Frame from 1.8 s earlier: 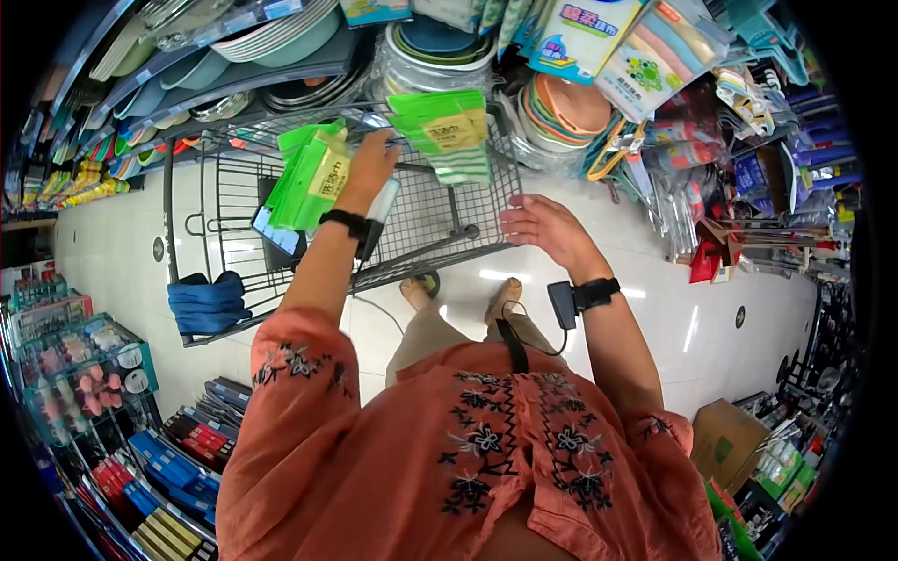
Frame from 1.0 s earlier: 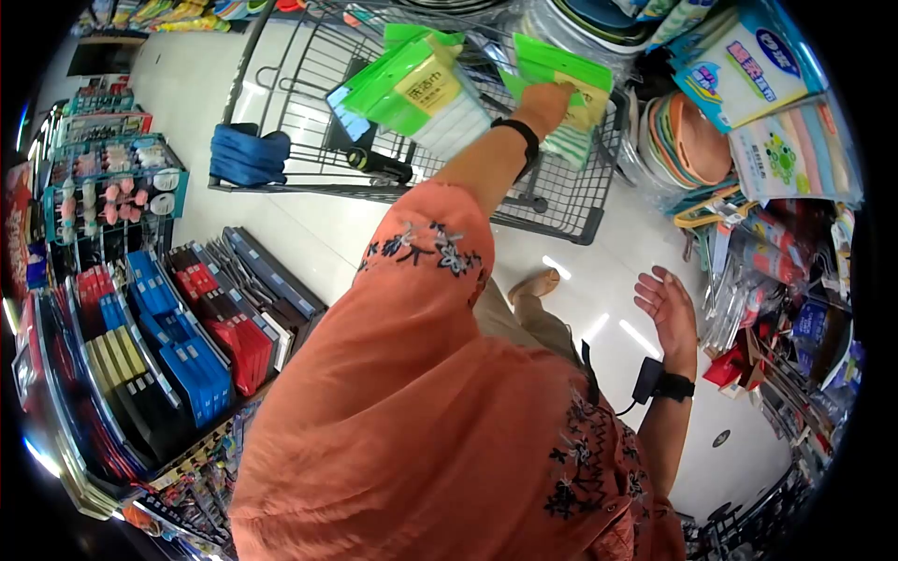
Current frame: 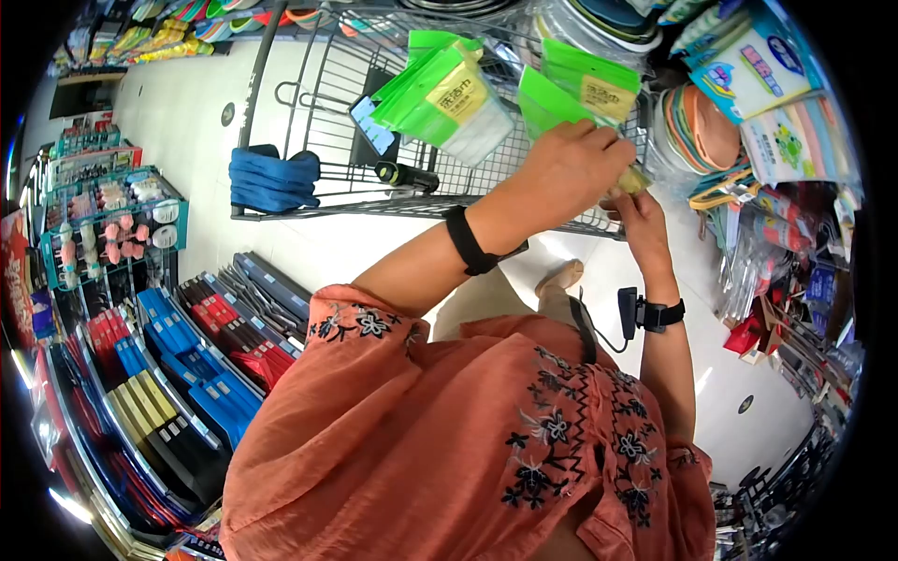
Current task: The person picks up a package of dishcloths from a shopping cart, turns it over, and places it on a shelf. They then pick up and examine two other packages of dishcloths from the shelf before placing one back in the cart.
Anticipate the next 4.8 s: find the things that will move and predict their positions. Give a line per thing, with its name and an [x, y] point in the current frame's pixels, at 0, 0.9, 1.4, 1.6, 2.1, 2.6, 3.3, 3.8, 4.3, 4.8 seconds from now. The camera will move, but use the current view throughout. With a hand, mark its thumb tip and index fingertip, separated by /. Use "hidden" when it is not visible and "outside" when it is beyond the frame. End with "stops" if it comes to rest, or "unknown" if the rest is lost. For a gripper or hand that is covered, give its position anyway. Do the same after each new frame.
green striped dishcloth package: [578, 133] [817, 260] hidden hidden hidden hidden hidden hidden hidden hidden
left hand: [609, 171]/[618, 155] [807, 252]/[807, 225] unknown
right hand: [616, 193]/[610, 182] [825, 308]/[813, 287] unknown

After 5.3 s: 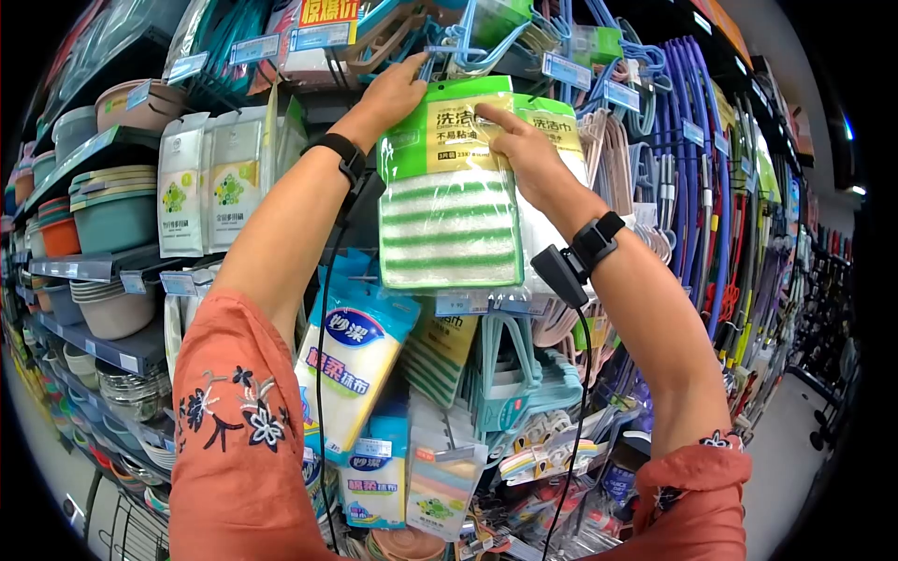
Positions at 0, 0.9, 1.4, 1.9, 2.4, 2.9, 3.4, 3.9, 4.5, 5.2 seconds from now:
green striped dishcloth package: [449, 182] [438, 167] [440, 174] [416, 206] stops
green striped dishcloth package: outside outside outside outside outside outside [294, 559] outside [301, 552] [399, 482]
left hand: [424, 82]/[422, 53] [437, 88]/[436, 72] [444, 117]/[431, 94] [357, 178]/[358, 147] [191, 494]/[176, 477] outside/[279, 550] [291, 556]/[290, 543] outside [274, 519]/[269, 510] [378, 531]/[325, 490]
right hand: [491, 145]/[475, 114] [480, 129]/[472, 99] [461, 123]/[454, 117] [427, 152]/[428, 138] [379, 524]/[362, 520] [367, 560]/outside [370, 551]/[368, 555] [361, 556]/[359, 558] [335, 550]/[322, 533] [422, 495]/[402, 478]

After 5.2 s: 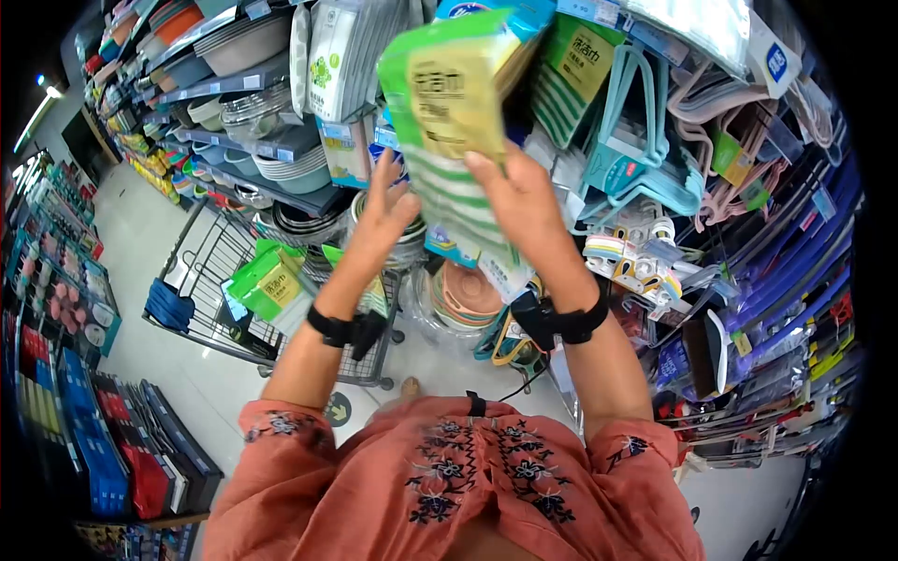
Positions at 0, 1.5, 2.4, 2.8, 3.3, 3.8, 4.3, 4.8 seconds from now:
green striped dishcloth package: [452, 133] outside outside outside outside outside outside outside
left hand: [412, 191]/[389, 154] outside unknown
right hand: [470, 158]/[461, 138] outside unknown

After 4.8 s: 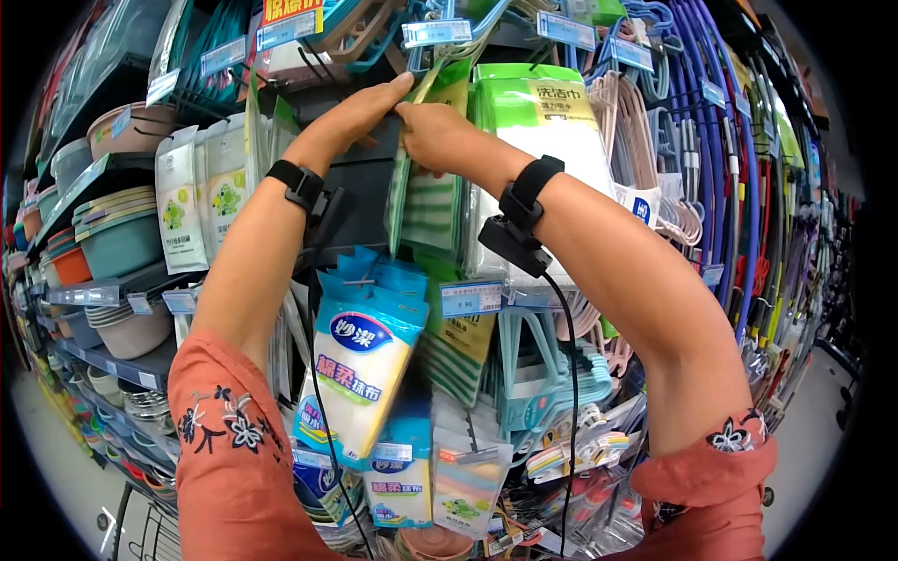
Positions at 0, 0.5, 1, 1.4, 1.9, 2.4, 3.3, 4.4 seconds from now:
green striped dishcloth package: outside outside outside outside outside outside [374, 546] [411, 552]
left hand: [413, 75]/[406, 94] [405, 119]/[391, 131] [309, 393]/[295, 356] [279, 550]/[275, 553] [327, 558]/[318, 544] outside [315, 550]/[272, 529] outside/[372, 560]
right hand: [411, 131]/[396, 114] [456, 132]/[443, 116] [490, 394]/[458, 365] [441, 552]/[430, 554] outside outside [406, 537]/[396, 524] [448, 560]/[433, 535]

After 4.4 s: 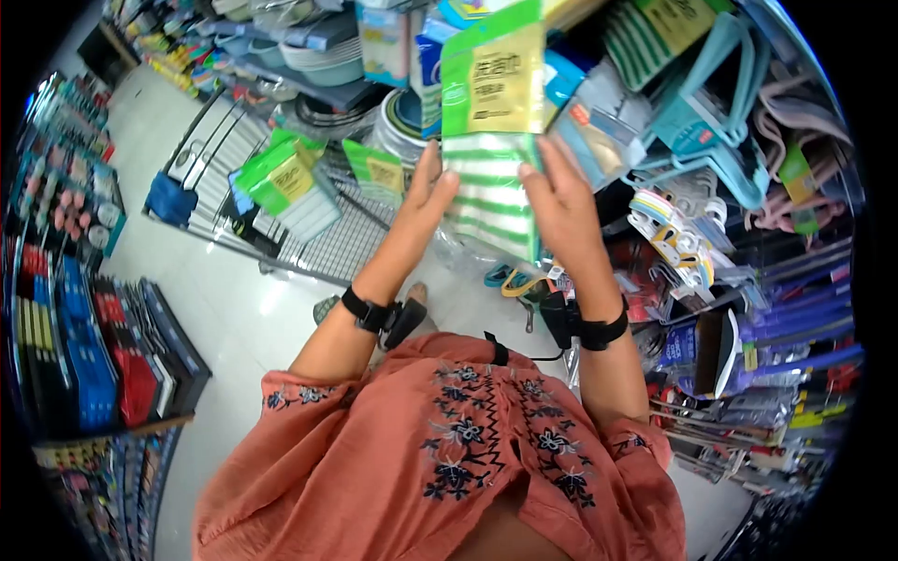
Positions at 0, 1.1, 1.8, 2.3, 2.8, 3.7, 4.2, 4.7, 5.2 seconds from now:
green striped dishcloth package: [492, 133] [452, 152] [624, 126] [657, 102] hidden hidden hidden hidden hidden
left hand: [452, 169]/[437, 146] [417, 185]/[468, 169] [557, 78]/[511, 32] [591, 22]/[587, 16] unknown
right hand: [523, 169]/[528, 136] [446, 281]/[442, 240] [681, 146]/[646, 113] [720, 133]/[687, 108] unknown

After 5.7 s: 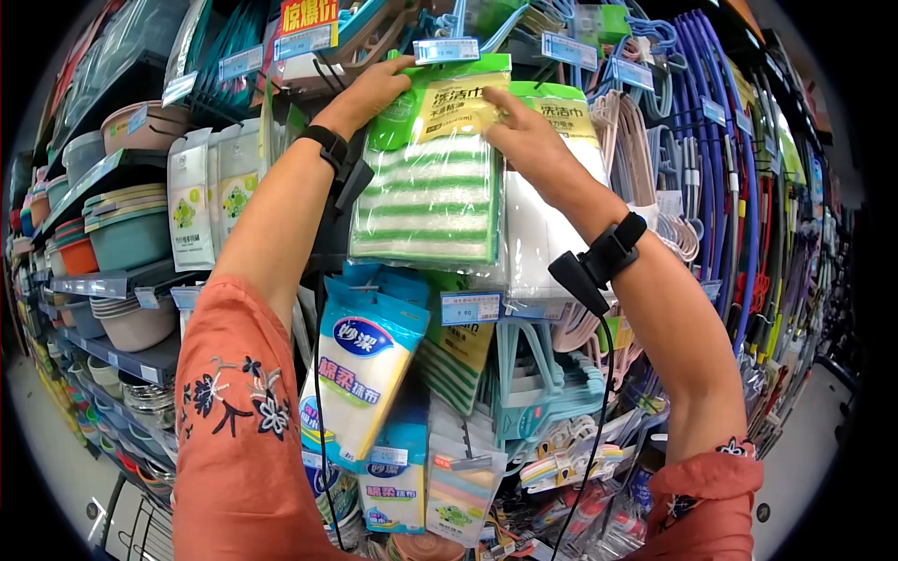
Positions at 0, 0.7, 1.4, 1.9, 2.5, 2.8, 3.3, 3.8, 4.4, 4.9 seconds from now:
green striped dishcloth package: [432, 161] [427, 162] [433, 171] [437, 220] hidden hidden hidden hidden hidden hidden
green striped dishcloth package: outside outside outside outside outside outside [306, 560] [323, 555] [440, 529] [450, 541]
left hand: [406, 83]/[416, 66] [411, 87]/[428, 68] [419, 132]/[405, 116] [386, 232]/[378, 190] [262, 530]/[259, 524] [298, 556]/[286, 543] [302, 555]/[303, 549] [303, 527]/[304, 520] [397, 552]/[375, 531] [414, 541]/[422, 518]
right hand: [491, 133]/[486, 101] [482, 132]/[480, 104] [445, 137]/[442, 125] [486, 172]/[477, 139] [440, 524]/[429, 526] [432, 549]/[423, 552] [437, 560]/outside [378, 552]/[366, 526] [468, 510]/[447, 503] outside

